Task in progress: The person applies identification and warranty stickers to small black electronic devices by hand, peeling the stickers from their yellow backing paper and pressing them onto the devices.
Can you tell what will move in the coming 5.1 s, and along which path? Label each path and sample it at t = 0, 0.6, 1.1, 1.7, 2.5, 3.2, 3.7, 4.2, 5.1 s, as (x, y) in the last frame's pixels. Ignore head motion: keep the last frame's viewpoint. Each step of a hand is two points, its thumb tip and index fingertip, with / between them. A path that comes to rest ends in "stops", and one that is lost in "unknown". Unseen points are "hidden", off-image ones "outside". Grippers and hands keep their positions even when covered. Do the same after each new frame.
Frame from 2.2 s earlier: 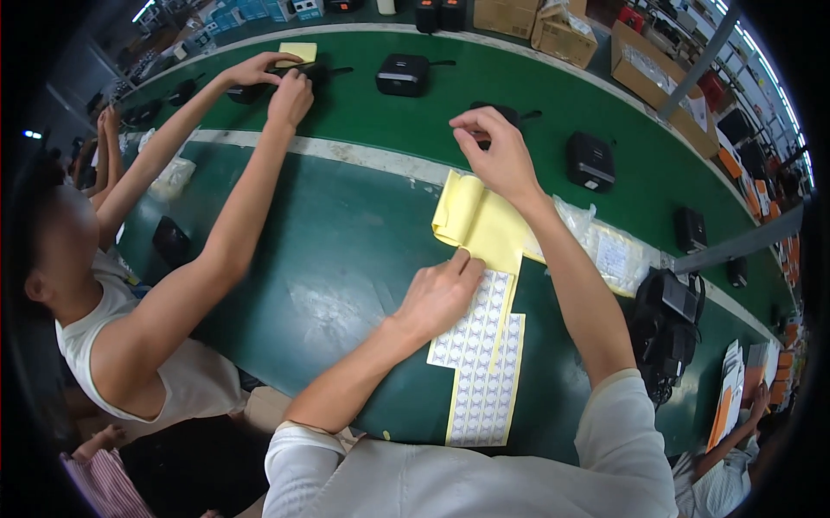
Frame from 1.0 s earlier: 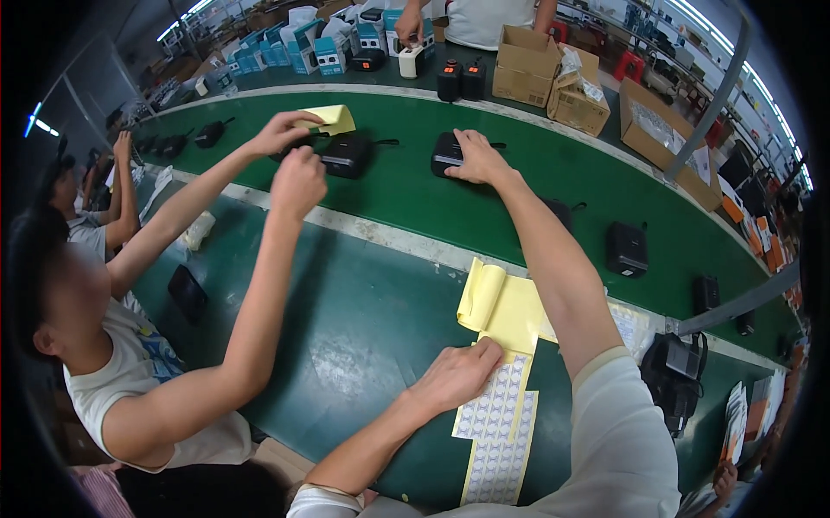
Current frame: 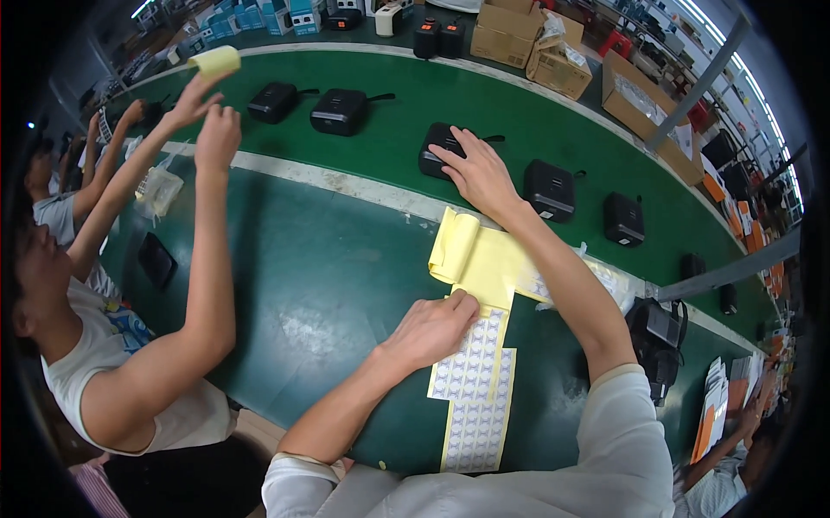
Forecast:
black device with strap: (442, 150) (486, 157) (501, 156) (515, 156) (520, 170) (564, 179) stops
black device with strap: (338, 111) (338, 111) (338, 111) (338, 111) (338, 111) (338, 111) (438, 131) (447, 140) (471, 146)
small white sticker: hidden (498, 280) (488, 169) (500, 165) (498, 184) hidden hidden hidden hidden
small white sticker: hidden hidden hidden hidden hidden hidden hidden (443, 156) (469, 159)
left hand: (470, 320)/(467, 312) (452, 278)/(446, 278) (436, 161)/(436, 168) (480, 161)/(477, 167) (478, 159)/(466, 166) (489, 318)/(490, 311) (484, 299)/(481, 297) (430, 159)/(431, 164) (456, 156)/(452, 163)
right hand: (448, 171)/(433, 148) (466, 179)/(464, 138) (474, 155)/(479, 130) (500, 156)/(502, 137) (515, 179)/(518, 147) (503, 153)/(496, 138) (442, 148)/(453, 108) (449, 144)/(456, 122) (475, 151)/(478, 130)

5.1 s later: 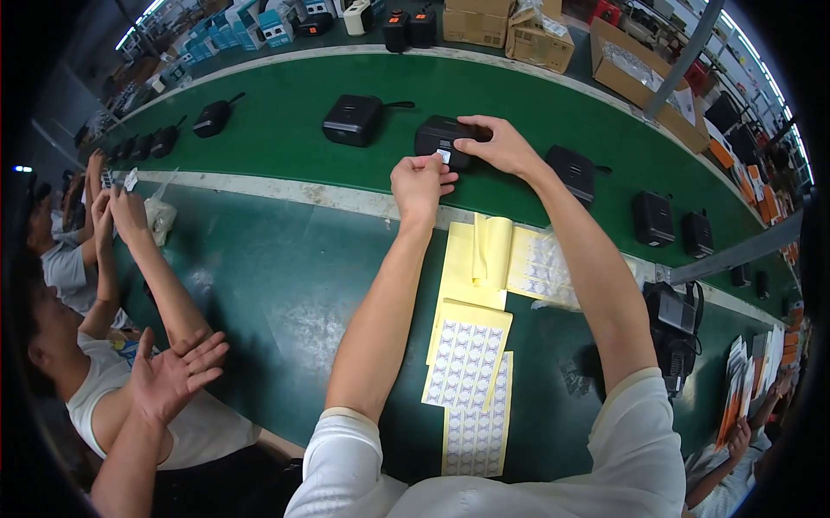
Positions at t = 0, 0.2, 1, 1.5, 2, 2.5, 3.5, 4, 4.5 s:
black device with strap: (445, 141) (457, 146) (575, 179) stops
black device with strap: (351, 119) (351, 119) (351, 119) (351, 119) (351, 119) (351, 119) (451, 132) (458, 146) (469, 149)
yellow sheet of white stickers: (466, 357) (466, 357) (462, 350) (452, 313) (448, 317) (454, 313) (449, 339) stops
small white sticker: (444, 155) (452, 163) (498, 208) stops
small white sticker: hidden hidden hidden hidden hidden hidden (420, 174) (451, 161) (463, 159)
left hand: (437, 151)/(435, 159) (444, 159)/(435, 171) (435, 309)/(429, 300) (426, 287)/(419, 287) (420, 279)/(426, 282) (411, 279)/(407, 269) (414, 172)/(417, 177) (443, 159)/(444, 164) (455, 155)/(456, 161)
right hand: (457, 144)/(460, 121) (466, 153)/(468, 125) (447, 263)/(444, 240) (452, 275)/(457, 274) (452, 271)/(460, 278) (456, 279)/(465, 279) (465, 151)/(470, 109) (462, 149)/(465, 123) (472, 148)/(477, 126)

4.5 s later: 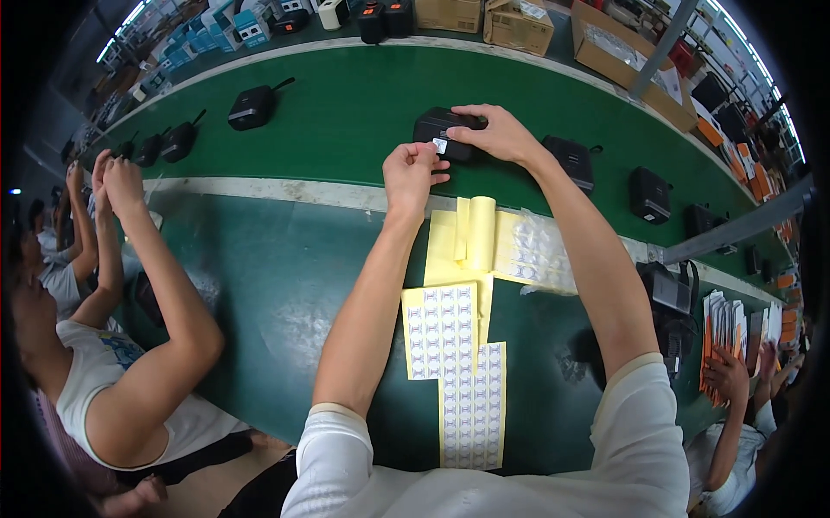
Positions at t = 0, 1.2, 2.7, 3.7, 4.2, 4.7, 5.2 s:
black device with strap: (445, 135) (586, 160) stops
black device with strap: (252, 107) (252, 107) (252, 107) (252, 107) (252, 107) (252, 107) (357, 95)
small white sticker: (440, 145) (585, 185) stops
small white sticker: hidden hidden hidden (412, 297) (401, 289) (375, 270) (365, 252)
left hand: (433, 142)/(434, 148) (425, 303)/(418, 288) (402, 286)/(394, 281) (390, 272)/(386, 268) (386, 271)/(382, 270) (379, 265)/(380, 266) (377, 261)/(379, 265)
right hand: (450, 134)/(455, 112) (432, 241)/(430, 214) (437, 289)/(442, 279) (416, 276)/(424, 269) (423, 247)/(423, 224) (382, 114)/(392, 78) (370, 117)/(377, 75)

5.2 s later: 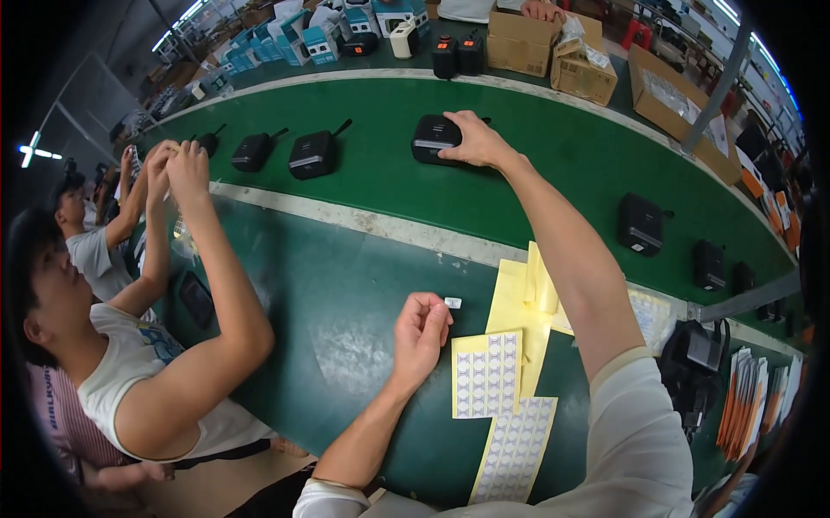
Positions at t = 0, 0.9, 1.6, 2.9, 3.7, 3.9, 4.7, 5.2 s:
black device with strap: (437, 139) (497, 182) (520, 191) (642, 251) stops
yellow sheet of white stickers: (486, 374) (486, 374) (486, 374) (482, 363) (473, 364) (474, 364) (466, 355) (468, 375)
small white sticker: (453, 303) (480, 189) (504, 197) (676, 284) stops
left hand: (441, 302)/(442, 305) (473, 187)/(473, 191) (493, 193)/(481, 206) (475, 322)/(471, 310) (474, 325)/(470, 319) (474, 326)/(471, 321) (440, 297)/(433, 296) (450, 306)/(444, 302)
right hand: (440, 156)/(447, 113) (488, 178)/(490, 150) (512, 191)/(513, 159) (505, 315)/(507, 312) (504, 319)/(507, 317) (506, 320)/(511, 319) (473, 328)/(485, 316) (496, 290)/(500, 282)

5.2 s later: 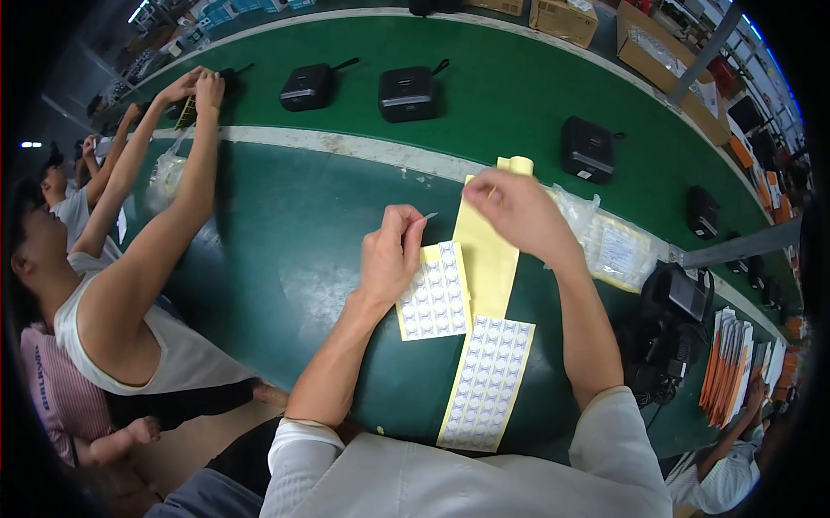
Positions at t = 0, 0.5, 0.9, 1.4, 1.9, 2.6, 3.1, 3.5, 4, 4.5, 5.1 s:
black device with strap: (407, 93) (407, 93) (407, 93) (445, 97) (459, 95) (487, 104) (514, 120) (638, 161) stops
yellow sheet of white stickers: (433, 293) (433, 293) (433, 293) (433, 293) (433, 293) (433, 293) (433, 293) (455, 310) (457, 309) (463, 310) (464, 287)
curled yellow backing paper: (515, 170) (504, 240) stops
small white sticker: (431, 215) (432, 212) (417, 156) (429, 119) (454, 110) (483, 121) (506, 145) hidden hidden hidden (571, 169)
left hand: (420, 222)/(414, 217) (418, 220)/(411, 217) (409, 162)/(406, 167) (428, 125)/(430, 132) (449, 111)/(452, 120) (470, 118)/(459, 132) (473, 245)/(474, 232) (477, 273)/(482, 262) (477, 279)/(483, 264) (469, 266)/(471, 254) (450, 242)/(446, 233)
right hand: (468, 203)/(473, 197) (491, 208)/(497, 195) (478, 130)/(476, 98) (461, 122)/(456, 77) (468, 101)/(475, 81) (491, 114)/(496, 89) (499, 129)/(504, 94) (480, 142)/(478, 117) (484, 139)/(478, 119) (479, 138)/(475, 118) (468, 235)/(467, 232)

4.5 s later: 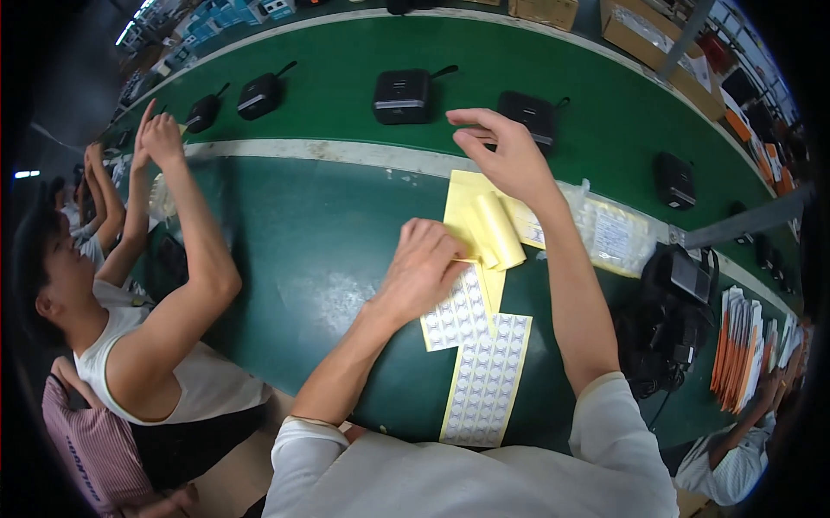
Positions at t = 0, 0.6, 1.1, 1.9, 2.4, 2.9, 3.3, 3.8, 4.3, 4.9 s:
black device with strap: (402, 96) (402, 96) (402, 96) (402, 96) (402, 96) (497, 106) (479, 106) (493, 109) (511, 125) (530, 138)
yellow sheet of white stickers: (456, 308) (455, 286) (442, 287) (439, 277) (439, 273) (442, 275) (442, 275) (442, 275) (442, 275) (457, 257)
small white sticker: hidden hidden hidden hidden hidden (430, 143) (469, 118) (487, 119) (504, 144) (525, 163)
left hand: (460, 264)/(461, 252) (439, 242)/(433, 233) (438, 237)/(433, 230) (436, 232)/(429, 226) (432, 231)/(431, 228) (424, 147)/(429, 154) (464, 119)/(467, 128) (478, 119)/(480, 126) (479, 126)/(462, 136) (423, 224)/(415, 221)
right hand: (458, 136)/(454, 116) (456, 233)/(456, 230) (466, 223)/(457, 231) (464, 216)/(454, 221) (474, 202)/(463, 203) (506, 129)/(503, 80) (479, 108)/(488, 87) (492, 111)/(501, 92) (506, 136)/(512, 100) (440, 225)/(445, 214)

